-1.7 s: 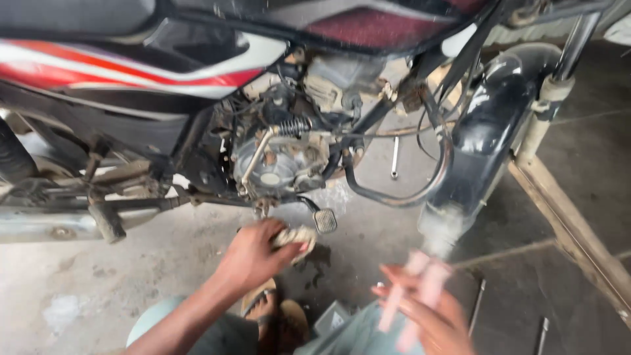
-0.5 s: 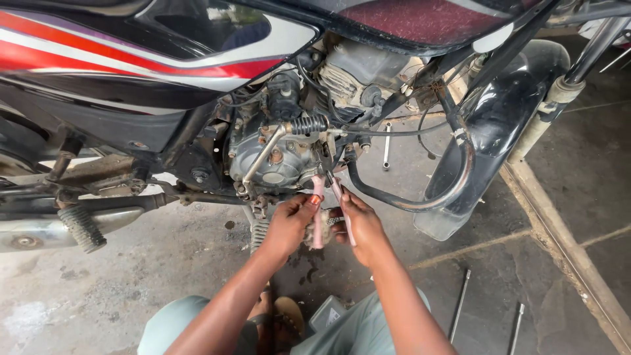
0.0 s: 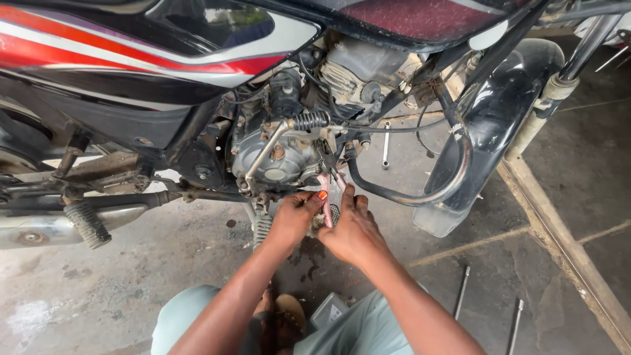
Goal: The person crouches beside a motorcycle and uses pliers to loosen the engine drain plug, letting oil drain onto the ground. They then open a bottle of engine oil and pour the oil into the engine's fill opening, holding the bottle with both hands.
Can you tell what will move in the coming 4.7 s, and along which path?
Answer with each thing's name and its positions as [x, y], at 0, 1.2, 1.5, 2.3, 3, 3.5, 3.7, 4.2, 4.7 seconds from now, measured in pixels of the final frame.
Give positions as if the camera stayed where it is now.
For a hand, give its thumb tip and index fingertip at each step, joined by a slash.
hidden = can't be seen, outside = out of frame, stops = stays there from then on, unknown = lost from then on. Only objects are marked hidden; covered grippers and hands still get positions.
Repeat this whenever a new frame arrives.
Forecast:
pink-handled pliers: [330, 182] [362, 185] [350, 191] [344, 297] [392, 163] [381, 150] [379, 145] [378, 150] [397, 194]
dirty beige rag: [315, 227] [308, 212] [306, 213] [315, 201] hidden hidden hidden hidden hidden
left hand: [322, 195]/[326, 205] [310, 199]/[304, 191] [307, 200]/[301, 192] [310, 214]/[306, 205] [285, 205]/[285, 195] [298, 203]/[295, 196] [298, 203]/[296, 195] [295, 202]/[294, 191] [290, 206]/[290, 191]
right hand: [325, 232]/[357, 183] [380, 216]/[376, 178] [356, 232]/[344, 213] [338, 301]/[333, 288] [417, 184]/[413, 176] [401, 161]/[386, 156] [398, 149]/[392, 152] [402, 158]/[397, 153] [400, 218]/[390, 212]

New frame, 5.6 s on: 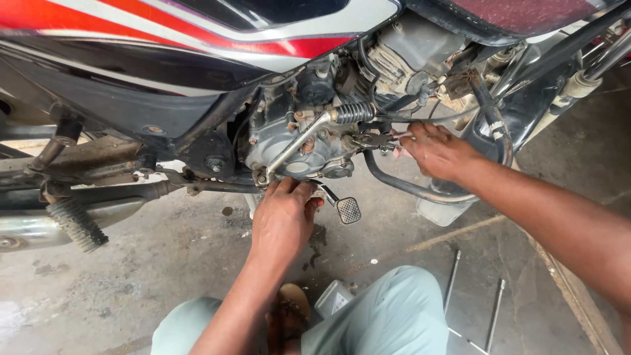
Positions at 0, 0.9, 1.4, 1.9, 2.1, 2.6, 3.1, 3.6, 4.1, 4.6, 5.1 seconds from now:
pink-handled pliers: [394, 142] hidden hidden [469, 304] [445, 266] [426, 202] [404, 103] [398, 97] [409, 94] [411, 95] [413, 114]
dirty beige rag: hidden [345, 165] [346, 140] [395, 285] [440, 305] [398, 263] [381, 163] [379, 153] [375, 158] [383, 164] [386, 162]
left hand: [310, 202]/[310, 186] [342, 152]/[332, 150] [343, 146]/[333, 154] [411, 247]/[402, 240] [450, 266]/[449, 254] [394, 196]/[411, 211] [402, 125]/[393, 109] [396, 118]/[382, 116] [380, 118]/[367, 122] [389, 120]/[392, 109] [407, 120]/[411, 108]

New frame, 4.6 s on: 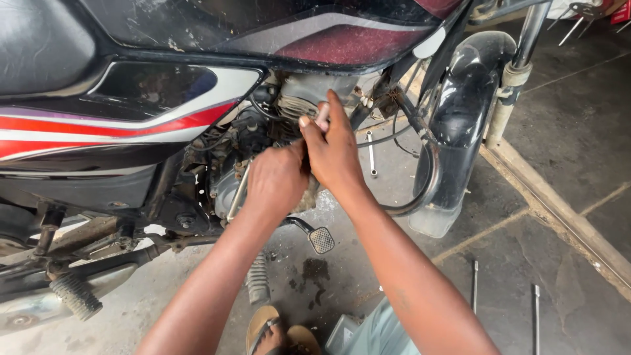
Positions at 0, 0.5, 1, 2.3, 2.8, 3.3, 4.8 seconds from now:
pink-handled pliers: [315, 133] [318, 148] [313, 144] [313, 152] [506, 264] hidden hidden
dirty beige rag: [308, 195] [295, 195] [300, 192] [257, 244] [236, 245] [262, 284] [337, 172]
left hand: [301, 158]/[303, 148] [303, 158]/[304, 147] [299, 157]/[303, 151] [251, 210]/[249, 195] [231, 212]/[222, 194] [257, 245]/[256, 236] [260, 220]/[261, 218]
right hand: [300, 121]/[332, 91] [349, 112]/[350, 89] [340, 111]/[341, 90] [330, 143]/[321, 121] [541, 234]/[526, 230] [500, 316]/[505, 299] [331, 181]/[338, 184]

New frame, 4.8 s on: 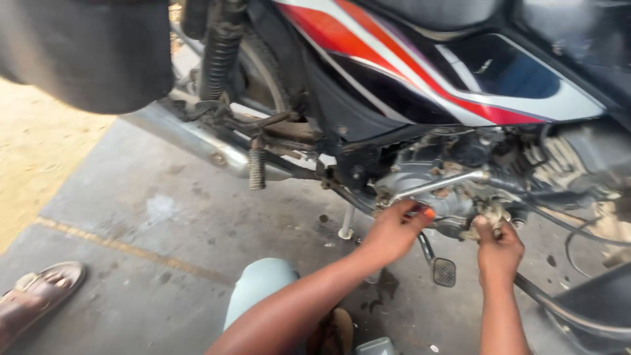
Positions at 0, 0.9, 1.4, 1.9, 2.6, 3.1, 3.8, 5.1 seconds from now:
dirty beige rag: [491, 219] [488, 251] [482, 215] [481, 217] [478, 221] [480, 223] [483, 225] [474, 217]
left hand: [427, 212]/[418, 209] [423, 218]/[421, 214] [421, 220]/[422, 214] [424, 219]/[421, 214] [429, 228]/[425, 220] [424, 228]/[422, 219] [425, 229]/[425, 221] [430, 235]/[428, 225]
right hand: [479, 223]/[481, 230] [478, 240]/[478, 245] [479, 209]/[481, 208] [394, 306]/[403, 304] [478, 216]/[477, 206] [502, 228]/[502, 216] [489, 224]/[484, 213] [480, 213]/[480, 216]

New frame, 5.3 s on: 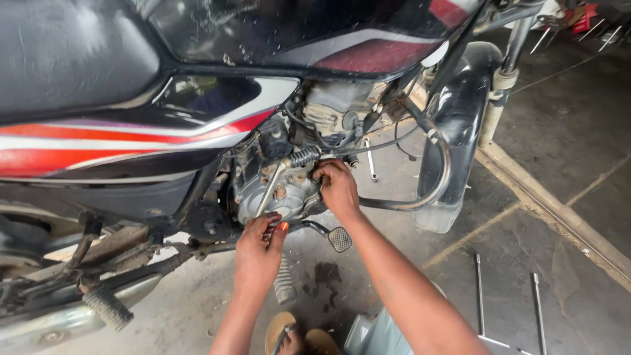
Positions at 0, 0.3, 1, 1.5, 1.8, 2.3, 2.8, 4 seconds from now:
dirty beige rag: [320, 175] [324, 170] [329, 178] [333, 174] [330, 211] [299, 234] [285, 224] [283, 223]
left hand: [281, 226]/[277, 220] [283, 225]/[279, 219] [289, 234]/[280, 226] [300, 234]/[293, 227] [308, 241]/[305, 226] [293, 247]/[297, 231] [277, 237]/[284, 233] [274, 235]/[281, 231]
right hand: [327, 176]/[317, 173] [318, 173]/[330, 171] [323, 174]/[328, 166] [321, 181]/[340, 167] [345, 194]/[338, 188] [312, 230]/[310, 225] [322, 178]/[320, 167] [317, 179]/[324, 159]

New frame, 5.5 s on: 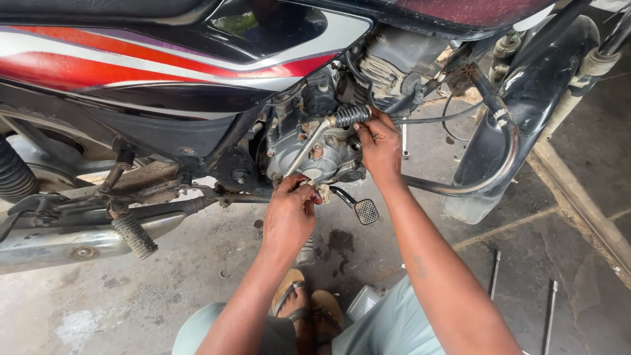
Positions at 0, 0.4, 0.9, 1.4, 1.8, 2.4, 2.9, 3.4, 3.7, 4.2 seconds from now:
dirty beige rag: [319, 192] [327, 191] [363, 132] [362, 144] [339, 166] [381, 247] [352, 233] [346, 140] [346, 139] [317, 214]
left hand: [305, 203]/[315, 200] [314, 203]/[321, 179] [316, 211]/[319, 186] [310, 206]/[312, 186] [313, 197]/[313, 181] [373, 250]/[360, 244] [342, 229]/[344, 221] [330, 220]/[330, 199] [317, 214]/[317, 196] [305, 228]/[309, 219]
right hand: [359, 125]/[360, 120] [340, 202]/[337, 183] [355, 158]/[353, 139] [377, 163]/[369, 142] [351, 176]/[348, 173] [330, 237]/[313, 229] [353, 233]/[351, 214] [349, 170]/[341, 144] [340, 158]/[348, 141] [443, 247]/[440, 222]

